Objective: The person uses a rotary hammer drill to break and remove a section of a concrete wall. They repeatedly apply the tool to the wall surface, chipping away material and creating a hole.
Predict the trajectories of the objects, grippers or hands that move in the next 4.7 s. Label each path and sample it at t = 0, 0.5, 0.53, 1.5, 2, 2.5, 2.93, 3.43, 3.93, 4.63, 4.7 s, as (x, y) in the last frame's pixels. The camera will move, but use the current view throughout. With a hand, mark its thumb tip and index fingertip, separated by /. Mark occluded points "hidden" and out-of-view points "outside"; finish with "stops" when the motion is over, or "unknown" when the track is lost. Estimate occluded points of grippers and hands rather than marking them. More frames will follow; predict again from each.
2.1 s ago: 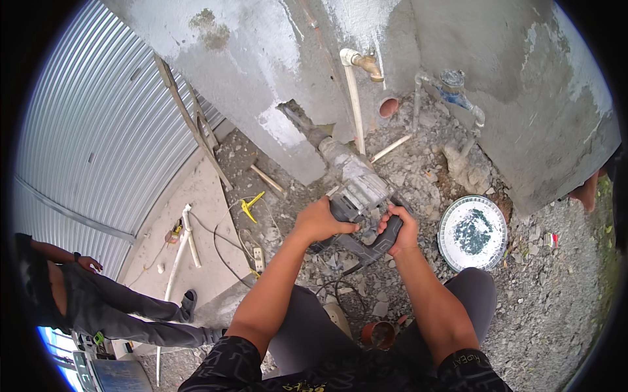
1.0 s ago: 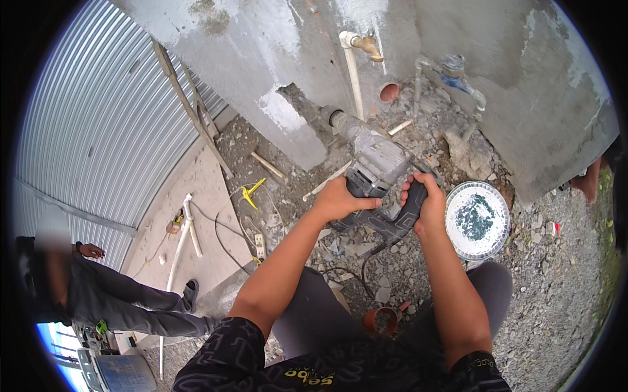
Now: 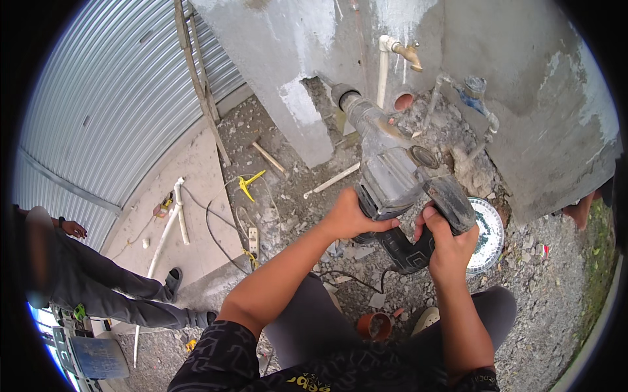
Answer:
gray and black rotary hammer drill: (394, 174) (384, 174) (384, 172) (370, 173) (367, 169) (362, 166) (362, 163) (376, 164) (375, 174) (351, 186) (352, 184)
left hand: (395, 224)/(388, 194) (379, 223)/(375, 188) (380, 223)/(375, 187) (368, 225)/(368, 191) (367, 222)/(366, 180) (362, 220)/(360, 179) (359, 220)/(358, 179) (379, 220)/(377, 182) (381, 236)/(380, 188) (349, 239)/(354, 195) (351, 239)/(354, 193)
right hand: (427, 209)/(426, 202) (408, 209)/(407, 210) (408, 209)/(407, 210) (383, 231)/(386, 220) (377, 227)/(383, 213) (371, 222)/(378, 207) (368, 217)/(374, 205) (397, 201)/(395, 198) (393, 237)/(396, 222) (353, 255)/(365, 230) (357, 251)/(368, 229)

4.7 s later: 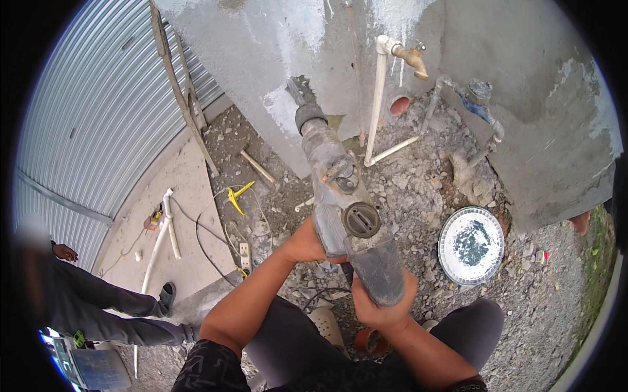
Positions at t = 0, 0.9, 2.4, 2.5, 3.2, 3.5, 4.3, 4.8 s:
gray and black rotary hammer drill: (346, 204) (366, 190) (390, 191) (391, 191) (364, 198) (356, 200) (380, 166) (356, 103)
left hand: (346, 262)/(349, 210) (363, 236)/(357, 201) (383, 246)/(363, 208) (384, 250)/(362, 210) (357, 240)/(324, 209) (342, 243)/(312, 210) (387, 229)/(375, 198) (433, 166)/(410, 120)
right hand: (353, 282)/(365, 258) (389, 233)/(389, 233) (434, 222)/(429, 221) (436, 225)/(430, 225) (392, 218)/(389, 224) (382, 224)/(381, 232) (414, 199)/(414, 196) (391, 145)/(401, 114)

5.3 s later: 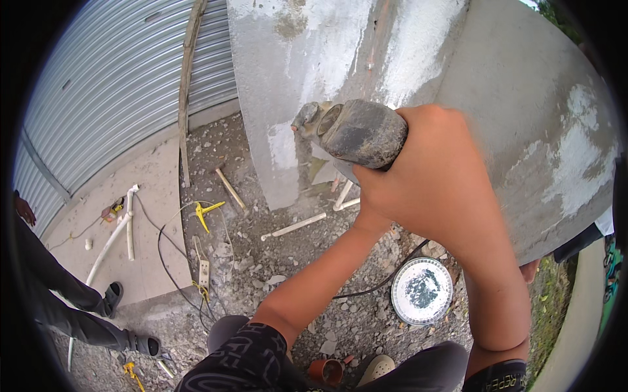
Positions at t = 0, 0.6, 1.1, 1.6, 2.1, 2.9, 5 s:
gray and black rotary hammer drill: (341, 129) (394, 211) (395, 219) (398, 223) (380, 221) (378, 220) (338, 129)
left hand: (425, 192)/(398, 146) (407, 264)/(394, 219) (401, 271)/(391, 220) (396, 261)/(388, 231) (383, 261)/(378, 225) (379, 267)/(376, 219) (415, 181)/(402, 147)
right hand: (370, 162)/(396, 156) (414, 279)/(418, 259) (405, 284)/(411, 269) (414, 263)/(414, 263) (392, 273)/(398, 258) (387, 277)/(396, 258) (368, 159)/(391, 148)

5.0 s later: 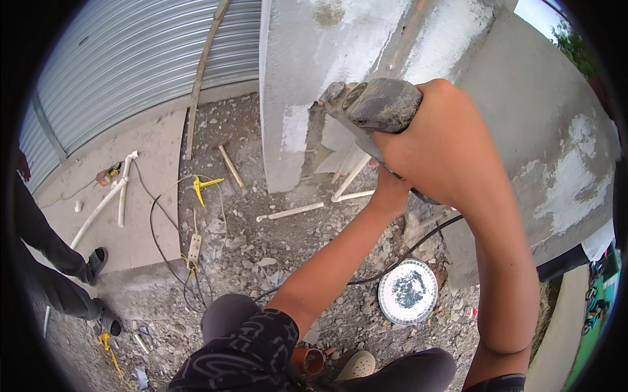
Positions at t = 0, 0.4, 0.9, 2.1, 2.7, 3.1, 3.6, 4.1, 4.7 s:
gray and black rotary hammer drill: (361, 110) (368, 101) (384, 101) (344, 190) (335, 196) (374, 200) (358, 182) (360, 163) (372, 151)
left hand: (423, 170)/(411, 141) (427, 151)/(413, 124) (433, 139)/(414, 113) (402, 255)/(407, 213) (384, 245)/(390, 205) (402, 260)/(408, 217) (405, 254)/(415, 205) (407, 243)/(415, 186) (419, 225)/(422, 173)
right hand: (394, 132)/(413, 128) (390, 101)/(419, 104) (408, 89)/(425, 102) (312, 263)/(335, 235) (311, 260)/(333, 230) (355, 273)/(369, 255) (332, 253)/(349, 226) (341, 224)/(354, 205) (360, 205)/(374, 182)

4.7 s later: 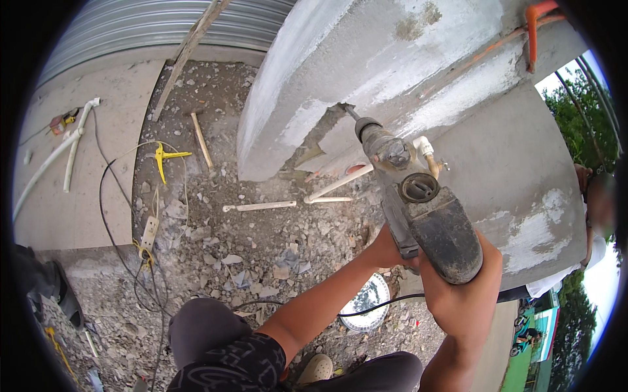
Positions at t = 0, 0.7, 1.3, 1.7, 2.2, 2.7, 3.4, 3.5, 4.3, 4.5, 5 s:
gray and black rotary hammer drill: (410, 191) (391, 207) (419, 196) (439, 188) (461, 162) (447, 159) (401, 232) (398, 226) (384, 212) (386, 214) (374, 215)
left hand: (427, 262)/(429, 212) (396, 265)/(399, 221) (419, 249)/(413, 213) (441, 234)/(434, 207) (465, 194)/(455, 170) (438, 175)/(430, 161) (371, 271)/(373, 247) (367, 265)/(368, 239) (361, 250)/(354, 229) (361, 248)/(356, 226) (339, 258)/(340, 227)
right hand: (424, 258)/(437, 238) (406, 268)/(416, 253) (445, 230)/(446, 228) (477, 205)/(474, 212) (496, 154)/(490, 162) (483, 147)/(473, 152) (419, 267)/(406, 269) (417, 263)/(405, 262) (408, 238)/(400, 237) (412, 238)/(406, 237) (396, 267)/(387, 257)

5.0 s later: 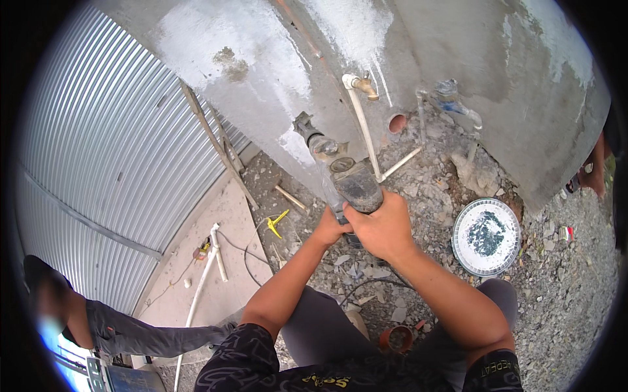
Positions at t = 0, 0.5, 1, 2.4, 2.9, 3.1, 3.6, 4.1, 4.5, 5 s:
gray and black rotary hammer drill: (339, 174) (326, 194) (330, 199) (352, 180) (334, 203) (327, 205) (333, 190) (363, 147) (315, 92) (304, 89)
left hand: (362, 219)/(357, 194) (362, 237)/(360, 215) (364, 238)/(363, 218) (364, 225)/(356, 203) (348, 238)/(345, 217) (350, 241)/(349, 221) (360, 236)/(357, 216) (395, 189)/(385, 173) (360, 101)/(364, 100) (342, 85)/(349, 80)
right hand: (347, 207)/(354, 201) (323, 247)/(340, 226) (324, 256)/(337, 232) (365, 212)/(366, 205) (340, 244)/(347, 223) (331, 255)/(341, 226) (336, 231)/(347, 210) (372, 154)/(380, 156) (291, 67)/(312, 67) (275, 62)/(287, 65)

